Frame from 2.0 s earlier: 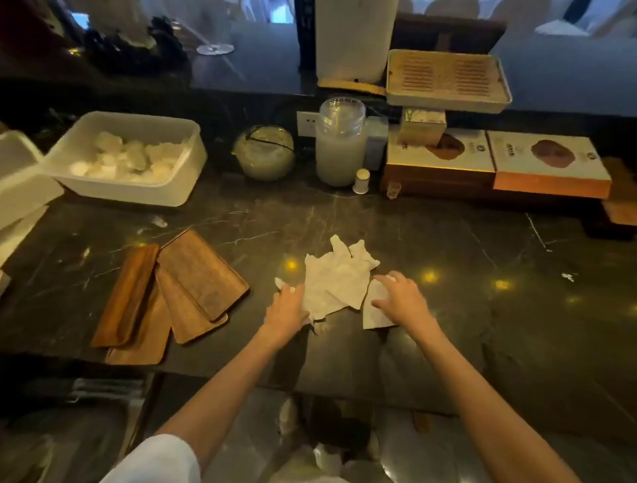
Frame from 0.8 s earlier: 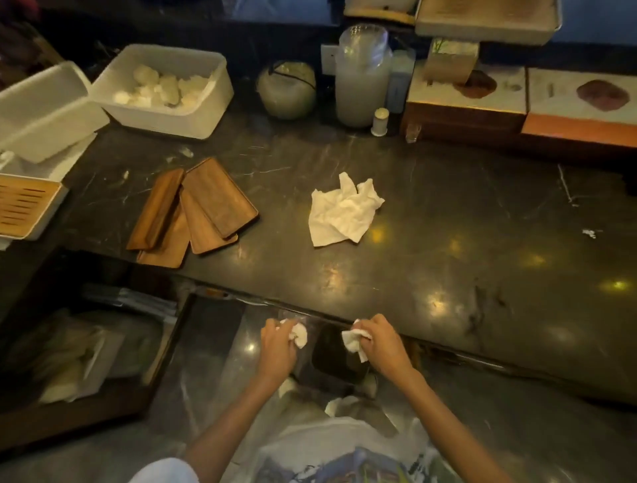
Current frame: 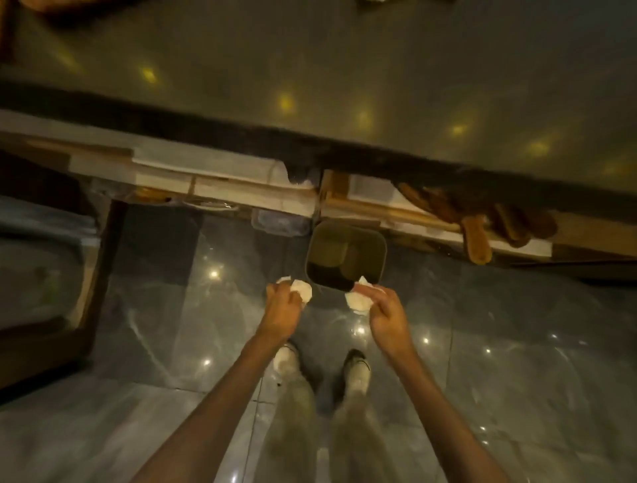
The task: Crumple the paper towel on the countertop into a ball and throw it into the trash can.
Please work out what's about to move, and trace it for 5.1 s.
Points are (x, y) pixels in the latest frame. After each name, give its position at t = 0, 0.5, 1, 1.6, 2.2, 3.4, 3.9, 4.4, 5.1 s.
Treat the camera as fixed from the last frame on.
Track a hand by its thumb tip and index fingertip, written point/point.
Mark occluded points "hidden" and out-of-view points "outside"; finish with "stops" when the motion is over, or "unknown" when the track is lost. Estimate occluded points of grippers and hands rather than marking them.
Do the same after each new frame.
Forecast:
white paper towel: (300, 290) (326, 274) (338, 264) (330, 257) stops
white paper towel: (358, 298) (358, 281) (364, 266) (350, 263) stops
left hand: (294, 291)/(288, 278) (325, 275)/(331, 269) (347, 277)/(342, 256) (336, 299)/(330, 272) (292, 420)/(273, 322) outside outside outside outside
right hand: (375, 308)/(358, 290) (364, 284)/(362, 275) (350, 286)/(357, 265) (379, 322)/(391, 285) outside/(476, 356) outside outside outside outside

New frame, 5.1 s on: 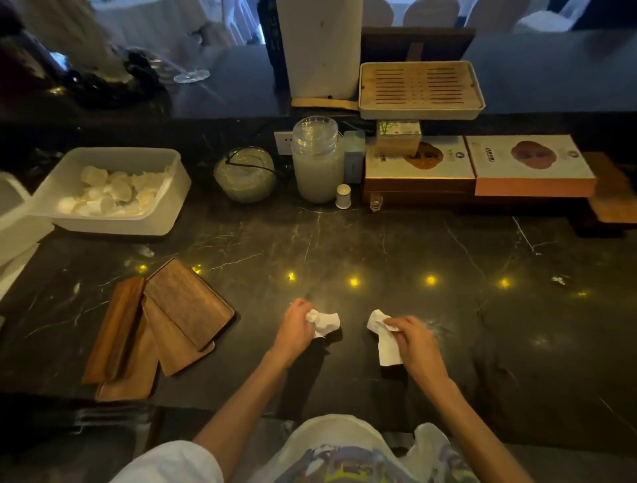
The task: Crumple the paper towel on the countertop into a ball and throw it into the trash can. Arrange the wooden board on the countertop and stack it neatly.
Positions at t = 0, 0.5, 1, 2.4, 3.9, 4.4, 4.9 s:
white paper towel: (323, 322) (319, 387) (301, 476) outside hidden hidden hidden
white paper towel: (385, 337) (376, 368) (370, 452) (359, 473) hidden hidden hidden
left hand: (306, 318)/(314, 315) (322, 400)/(312, 385) outside/(307, 467) (321, 478)/(322, 473) outside outside outside
right hand: (395, 331)/(387, 322) (390, 375)/(382, 348) (386, 461)/(385, 444) outside/(370, 475) outside outside outside

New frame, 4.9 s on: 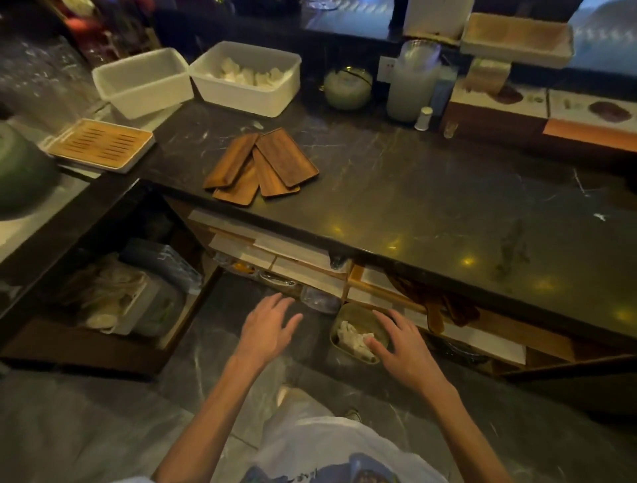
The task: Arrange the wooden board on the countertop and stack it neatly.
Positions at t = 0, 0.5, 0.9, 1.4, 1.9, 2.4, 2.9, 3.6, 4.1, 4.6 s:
reddish wooden tray: (231, 160) (231, 160) (231, 160) (231, 160) (229, 160) (232, 160) (224, 87) (380, 178) (403, 208) (409, 210)
left hand: (299, 315)/(292, 298) (190, 287)/(187, 275) (164, 222)/(170, 217) (211, 150)/(217, 149) (216, 143)/(217, 147) (220, 137)/(222, 151) (201, 44)/(223, 70) (341, 163)/(342, 157) (366, 188)/(371, 188) (371, 194)/(370, 200)
right hand: (368, 338)/(375, 309) (261, 287)/(271, 264) (226, 236)/(240, 222) (277, 178)/(290, 176) (238, 149)/(245, 140) (234, 150)/(242, 133) (235, 102)/(227, 78) (418, 194)/(423, 186) (444, 224)/(444, 222) (448, 226)/(450, 222)

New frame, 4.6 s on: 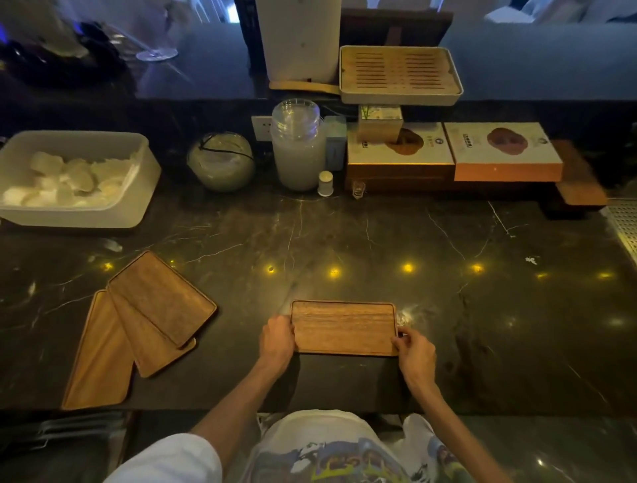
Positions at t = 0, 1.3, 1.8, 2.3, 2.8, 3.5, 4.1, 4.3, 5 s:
dark brown wooden tray: (162, 298) (162, 297) (257, 291) (346, 325) (341, 327) (342, 326) (343, 327) (342, 327) (330, 333)
left hand: (292, 325)/(294, 331) (127, 262)/(132, 263) (205, 272)/(208, 268) (298, 319)/(295, 314) (297, 322)/(291, 315) (296, 327)/(293, 320) (286, 321)/(287, 315) (293, 323)/(293, 319) (148, 331)/(152, 329)
right hand: (394, 340)/(395, 330) (199, 315)/(212, 313) (310, 301)/(318, 287) (404, 333)/(393, 312) (392, 323)/(387, 310) (395, 324)/(395, 310) (395, 320)/(391, 317) (399, 320)/(386, 324) (242, 309)/(251, 290)

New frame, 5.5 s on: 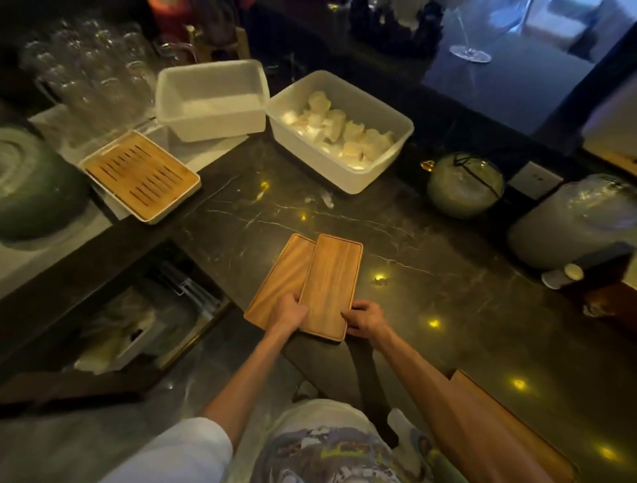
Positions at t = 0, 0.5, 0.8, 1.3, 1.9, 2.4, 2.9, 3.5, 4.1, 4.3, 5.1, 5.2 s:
brown wooden tray: (331, 287) (444, 316) (514, 389) (490, 426) (490, 430) (488, 433) (486, 433) (485, 435) (479, 435) stops
left hand: (305, 306)/(304, 302) (422, 341)/(411, 319) (464, 359)/(469, 344) (454, 384)/(456, 384) (450, 391)/(452, 389) (453, 392)/(454, 383) (459, 401)/(461, 389) (472, 410)/(467, 377) (461, 392)/(464, 383) (459, 388)/(475, 370) (461, 388)/(470, 376) (459, 383)/(467, 362)
right hand: (342, 314)/(347, 308) (447, 350)/(442, 345) (579, 447)/(571, 435) outside outside outside outside/(561, 482) outside/(568, 482) outside/(568, 476) outside/(572, 481) outside/(571, 482) outside

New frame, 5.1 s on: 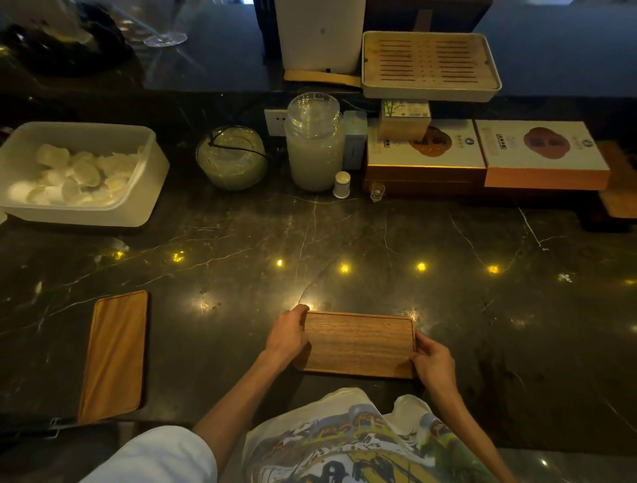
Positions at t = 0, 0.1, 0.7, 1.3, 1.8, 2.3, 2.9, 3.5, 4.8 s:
light diagonal-grain wooden tray: (114, 356) (114, 356) (119, 352) (141, 362) (336, 337) (353, 346) (358, 341) stops
left hand: (307, 326)/(312, 311) (302, 325)/(303, 302) (95, 404)/(52, 416) (84, 422)/(84, 419) (269, 332)/(268, 315) (301, 341)/(303, 327) (312, 336)/(308, 322) (300, 345)/(304, 339) (324, 354)/(313, 318)
right hand: (411, 352)/(414, 331) (410, 343)/(418, 327) (145, 303)/(141, 292) (152, 306)/(155, 304) (393, 346)/(395, 341) (420, 362)/(416, 350) (415, 358)/(411, 344) (422, 339)/(419, 334) (388, 359)/(413, 323)

